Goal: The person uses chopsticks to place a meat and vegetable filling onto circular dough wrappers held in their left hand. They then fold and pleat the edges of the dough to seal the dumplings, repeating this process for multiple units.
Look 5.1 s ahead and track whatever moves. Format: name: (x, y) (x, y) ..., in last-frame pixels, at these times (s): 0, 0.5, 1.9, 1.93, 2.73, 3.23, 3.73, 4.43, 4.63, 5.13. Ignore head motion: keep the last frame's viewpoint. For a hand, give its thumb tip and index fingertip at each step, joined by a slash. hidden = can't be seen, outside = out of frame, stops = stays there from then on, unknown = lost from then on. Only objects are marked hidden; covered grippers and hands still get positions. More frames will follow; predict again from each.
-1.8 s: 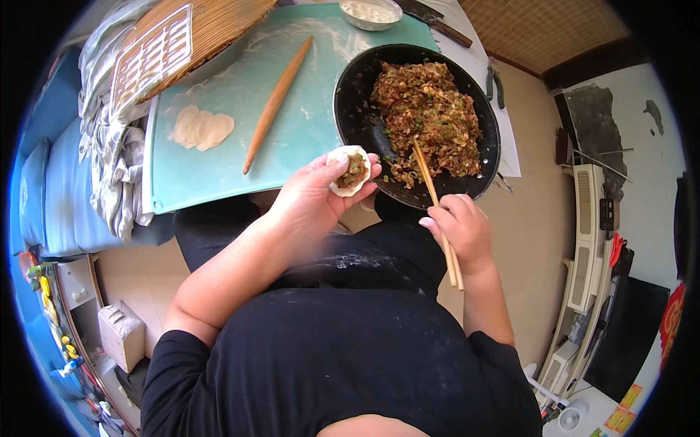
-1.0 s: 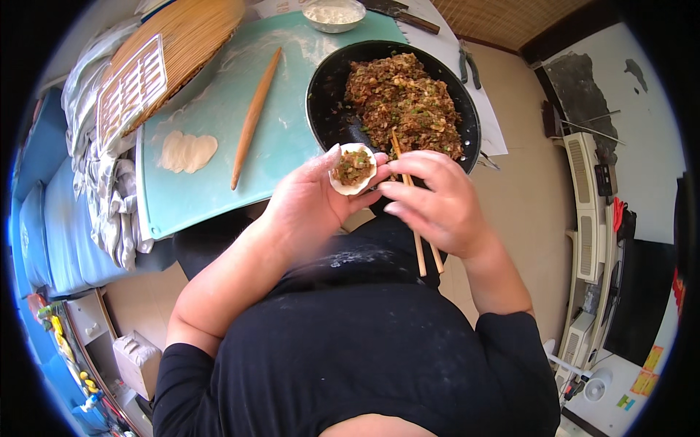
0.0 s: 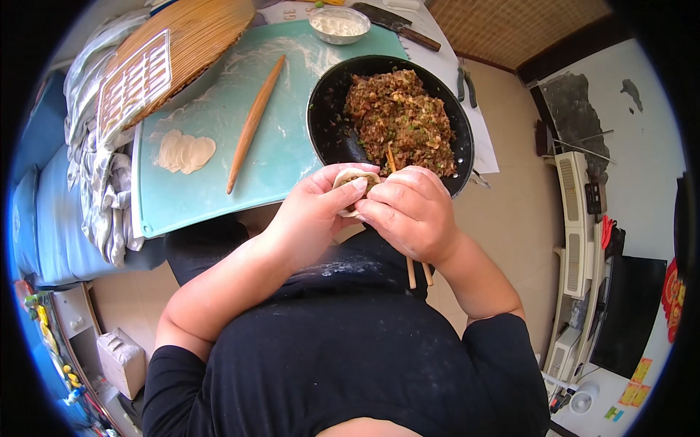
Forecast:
left hand: (359, 180)/(374, 170) (372, 221)/(370, 170) (361, 208)/(360, 171) (362, 209)/(361, 172) (362, 204)/(359, 159) (363, 205)/(362, 162) (360, 207)/(360, 161) (357, 206)/(356, 162) stops
right hand: (370, 216)/(367, 204) (373, 205)/(378, 195) (373, 196)/(373, 181) (375, 196)/(375, 180) (431, 187)/(425, 173) (416, 204)/(420, 187) (386, 199)/(382, 185) (390, 193)/(385, 183) (390, 188)/(390, 168) (394, 196)/(393, 174)

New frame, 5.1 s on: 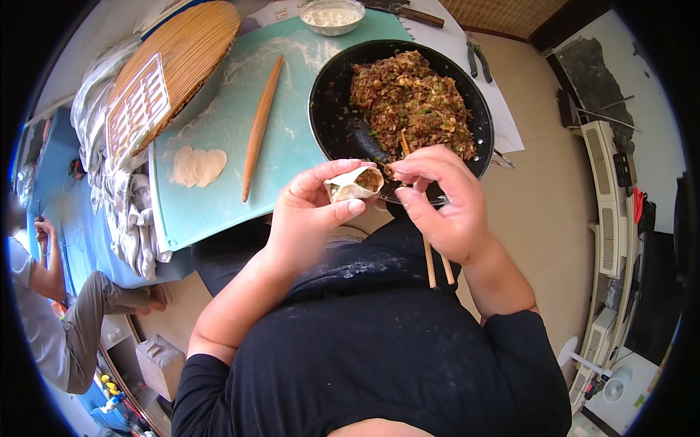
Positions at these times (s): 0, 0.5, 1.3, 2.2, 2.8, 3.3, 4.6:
pair of wooden chopsticks: (423, 212) (423, 212) (422, 209) (472, 196) (470, 199) (463, 207) (429, 210)
dough wrapper with filling (dumpling): (354, 184) (353, 184) (342, 176) (340, 173) (339, 174) (338, 174) (362, 189)
left hand: (360, 208)/(357, 159) (359, 206)/(353, 159) (346, 194)/(339, 153) (350, 193)/(340, 150) (350, 195)/(344, 154) (350, 197)/(342, 154) (362, 205)/(363, 166)
right hand: (401, 192)/(395, 170) (425, 185)/(427, 179) (413, 219)/(414, 191) (550, 203)/(519, 186) (535, 209)/(507, 196) (529, 221)/(500, 208) (446, 208)/(431, 196)

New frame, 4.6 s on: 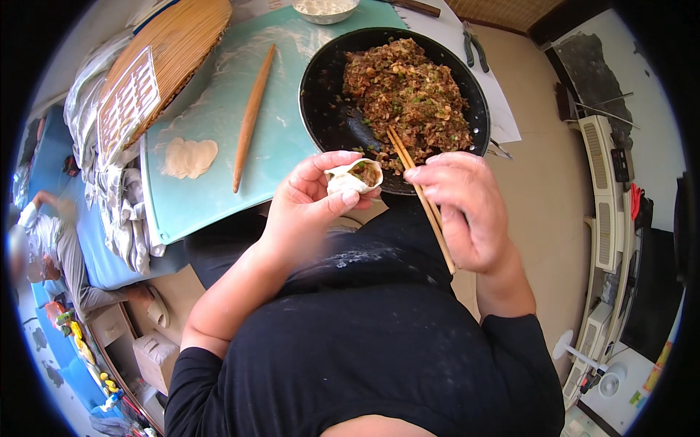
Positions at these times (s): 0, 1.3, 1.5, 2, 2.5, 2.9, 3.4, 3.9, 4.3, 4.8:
dough wrapper with filling (dumpling): (353, 178) (356, 194) (358, 195) (353, 196) (347, 193) (349, 200) (349, 202) (349, 199) (350, 202) (354, 203)
left hand: (354, 195)/(355, 154) (357, 214)/(356, 170) (356, 214)/(358, 171) (358, 215)/(358, 172) (357, 213)/(355, 167) (363, 221)/(361, 173) (362, 221)/(358, 173) (361, 221)/(357, 173) (366, 221)/(358, 173) (368, 224)/(361, 177)
right hand: (441, 198)/(425, 185) (389, 209)/(392, 182) (387, 205)/(390, 186) (386, 200)/(388, 188) (381, 209)/(385, 192) (384, 203)/(389, 194) (381, 202)/(379, 189) (386, 204)/(385, 183) (380, 207)/(379, 193) (381, 204)/(376, 182)

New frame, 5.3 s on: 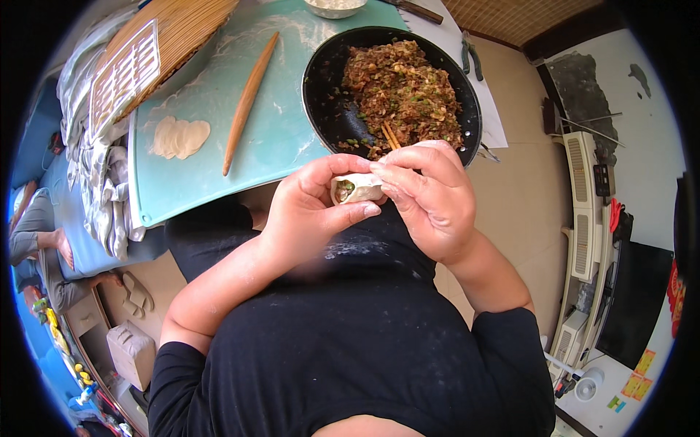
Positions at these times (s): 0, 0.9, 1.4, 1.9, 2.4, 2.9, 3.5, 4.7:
left hand: (372, 211)/(369, 165) (370, 198)/(363, 153) (369, 209)/(370, 178) (372, 206)/(367, 152) (376, 211)/(376, 158) (378, 204)/(380, 178) (375, 208)/(378, 183) (374, 204)/(386, 184)
right hand: (385, 190)/(381, 173) (375, 197)/(367, 168) (373, 200)/(363, 188) (377, 201)/(373, 174) (383, 192)/(385, 182) (374, 196)/(361, 164) (381, 191)/(372, 180) (370, 172)/(351, 157)

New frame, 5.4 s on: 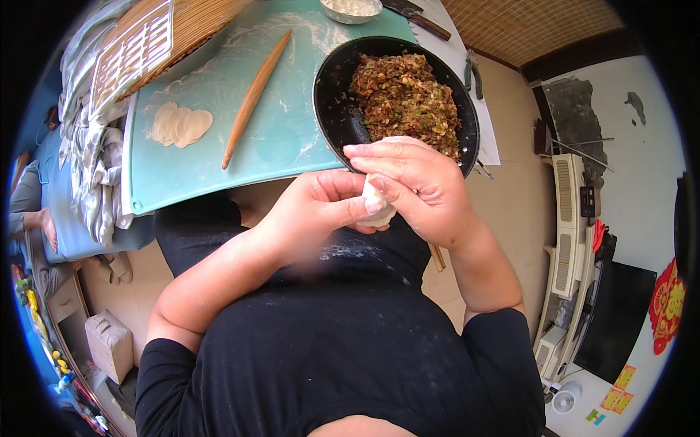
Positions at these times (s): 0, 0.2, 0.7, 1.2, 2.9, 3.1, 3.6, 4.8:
dough wrapper with filling (dumpling): (376, 204) (375, 205) (372, 187) (369, 190) (347, 182) (332, 178) (279, 178) (142, 161)
left hand: (379, 197)/(393, 199) (379, 199)/(392, 201) (375, 196)/(385, 180) (377, 208)/(384, 186) (348, 185)/(351, 158) (337, 181)/(341, 156) (289, 185)/(298, 152) (153, 159)/(141, 151)
right hand: (377, 178)/(362, 161) (380, 177)/(367, 163) (387, 175)/(381, 164) (383, 182)/(380, 169) (370, 180)/(383, 186) (359, 183)/(374, 188) (319, 184)/(325, 179) (457, 198)/(459, 187)

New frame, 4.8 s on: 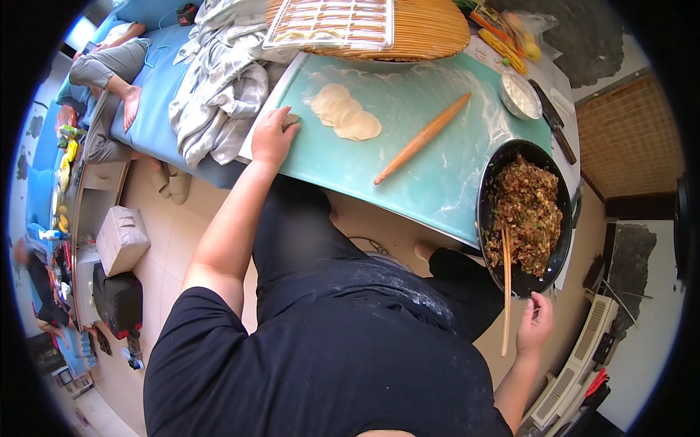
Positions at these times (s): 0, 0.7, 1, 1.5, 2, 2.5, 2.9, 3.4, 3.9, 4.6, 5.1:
pair of wooden chopsticks: (507, 291) (536, 278) (550, 271) (545, 274) (549, 276) (542, 270) (542, 262) (534, 262) (498, 280) (534, 245) (532, 247)
round dough wrapper: hidden hidden (352, 108) (388, 137) (423, 194) (440, 219) (444, 219) (453, 218) (466, 189) (472, 200) (467, 229)
left hand: (296, 124)/(289, 109) (355, 118)/(352, 110) (359, 115)/(360, 106) (372, 125)/(386, 121) (421, 183)/(428, 177) (443, 219)/(450, 208) (448, 217)/(453, 207) (447, 203)/(464, 206) (446, 163)/(476, 172) (458, 173)/(486, 183) (457, 193)/(482, 213)
right hand: (527, 305)/(532, 296) (535, 274)/(540, 263) (534, 254)/(535, 251) (536, 256)/(534, 253) (540, 254)/(533, 251) (535, 250)/(524, 246) (541, 245)/(525, 240) (552, 260)/(537, 253) (486, 281)/(490, 265) (562, 246)/(546, 240) (567, 241)/(549, 240)

